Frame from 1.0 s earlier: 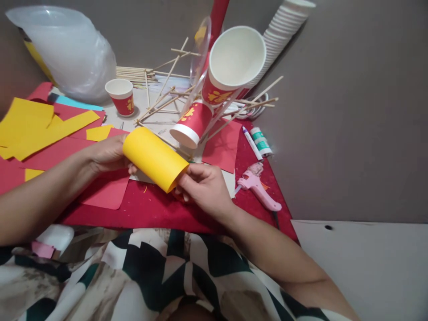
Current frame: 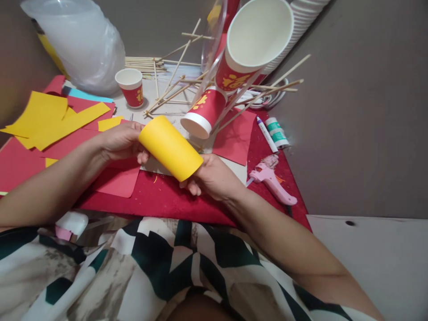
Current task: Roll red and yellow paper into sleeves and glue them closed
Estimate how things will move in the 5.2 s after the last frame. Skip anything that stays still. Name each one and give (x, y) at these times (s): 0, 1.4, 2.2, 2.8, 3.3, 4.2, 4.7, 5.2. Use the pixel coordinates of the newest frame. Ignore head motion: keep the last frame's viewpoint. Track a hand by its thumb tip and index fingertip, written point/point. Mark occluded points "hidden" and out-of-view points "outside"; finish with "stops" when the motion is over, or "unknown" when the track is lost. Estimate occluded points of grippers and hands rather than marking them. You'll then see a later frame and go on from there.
yellow paper sleeve: (171, 148) (184, 173) (181, 168) (179, 151) (182, 158) (188, 138) (184, 133) (183, 131)
left hand: (161, 143)/(156, 150) (170, 158)/(185, 173) (163, 148)/(169, 167) (168, 129)/(164, 140) (166, 138)/(169, 149) (162, 118)/(150, 131) (168, 124)/(164, 131) (173, 121)/(178, 128)
right hand: (177, 170)/(179, 178) (179, 174)/(183, 185) (175, 173)/(175, 175) (178, 165)/(181, 161) (178, 170)/(180, 163) (186, 158)/(184, 165) (188, 160)/(185, 167) (188, 157)/(186, 162)

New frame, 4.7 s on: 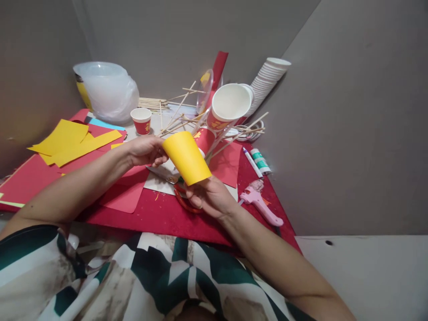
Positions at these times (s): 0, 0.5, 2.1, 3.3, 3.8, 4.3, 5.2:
yellow paper sleeve: (187, 158) (186, 157) (187, 156) (186, 203) (186, 187) (187, 167) (195, 184)
left hand: (174, 150)/(171, 156) (179, 149)/(182, 154) unknown

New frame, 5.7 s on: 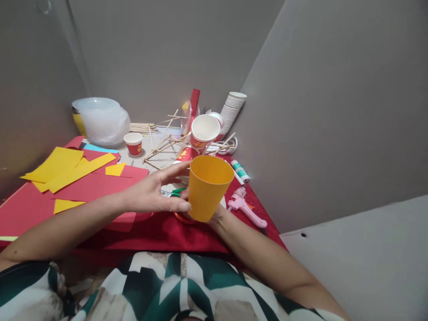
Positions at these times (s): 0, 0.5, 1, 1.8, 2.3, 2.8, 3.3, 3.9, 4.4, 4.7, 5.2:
yellow paper sleeve: (209, 187) (207, 190) (202, 179) (192, 175) (182, 159) (192, 171) (188, 174) (188, 174) (187, 171) stops
left hand: (190, 209)/(200, 165) (199, 226)/(205, 197) (184, 191)/(187, 136) (178, 181)/(173, 176) (173, 157)/(167, 156) (184, 176)/(182, 161) (176, 172)/(178, 177) (175, 175)/(180, 176) (176, 173)/(181, 175) (177, 171)/(180, 173) (179, 171)/(182, 171)

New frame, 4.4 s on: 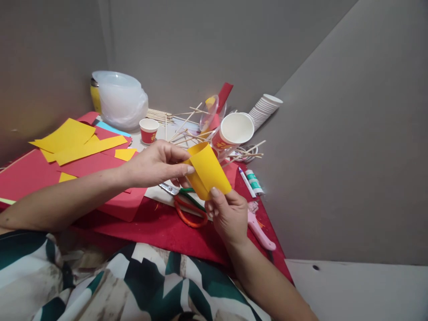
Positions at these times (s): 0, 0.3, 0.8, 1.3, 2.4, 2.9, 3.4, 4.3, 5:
yellow paper sleeve: (208, 171) (208, 169) (208, 168) (207, 165) (209, 166) (210, 167) (207, 162) (214, 177) (201, 169)
left hand: (197, 172)/(202, 175) (199, 170)/(202, 172) (202, 170)/(204, 170) (204, 169)/(202, 169) (201, 169)/(208, 172) (205, 169)/(207, 176) (203, 157)/(202, 168) (196, 211)/(219, 217) (187, 181)/(193, 186)
right hand: (211, 188)/(209, 202) (211, 188)/(208, 204) (210, 186)/(209, 198) (211, 185)/(209, 204) (211, 185)/(210, 202) (210, 186)/(209, 204) (210, 189)/(210, 202) (209, 207)/(211, 196) (201, 196)/(201, 195)

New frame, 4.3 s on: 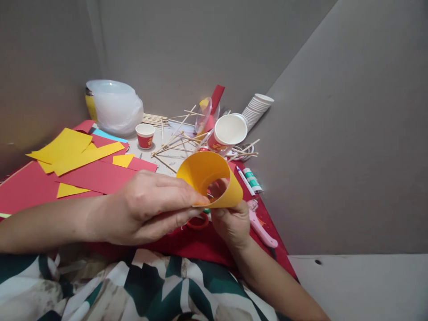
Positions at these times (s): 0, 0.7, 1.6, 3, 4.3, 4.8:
yellow paper sleeve: (211, 180) (198, 172) (220, 165) (220, 176) (203, 175) (200, 175)
red and white paper cup: (145, 136) (145, 136) hidden (148, 125) (195, 143) (193, 144)
left hand: (194, 215)/(216, 221) (184, 185)/(190, 190) (160, 132)/(154, 103) (154, 134)/(135, 101) (191, 169)/(198, 121) (192, 192)/(205, 123)
right hand: (208, 209)/(210, 198) (200, 199)/(200, 197) (218, 189)/(201, 179) (217, 198)/(208, 196) (208, 186)/(201, 182) (207, 187)/(199, 184)

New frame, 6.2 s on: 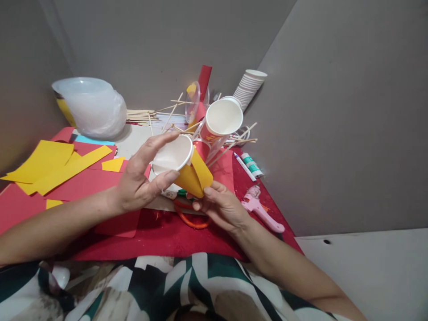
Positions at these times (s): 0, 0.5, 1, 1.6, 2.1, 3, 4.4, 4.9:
yellow paper sleeve: (195, 175) (186, 169) (182, 174) (187, 170) (188, 171) (181, 166) (181, 177) (184, 171)
red and white paper cup: (178, 159) (134, 106) (128, 139) (129, 135) stops
left hand: (174, 180)/(180, 135) (117, 101)/(121, 76) (135, 137)/(128, 124) (171, 177)/(176, 172) (171, 175)/(181, 177) (164, 150)/(164, 163) (168, 156)/(158, 165) (170, 158)/(166, 166)
right hand: (204, 190)/(194, 185) (202, 190)/(194, 183) (199, 193)/(191, 189) (202, 189)/(194, 185) (200, 191)/(193, 186) (216, 184)/(201, 195) (219, 193)/(221, 179) (216, 189)/(205, 209)

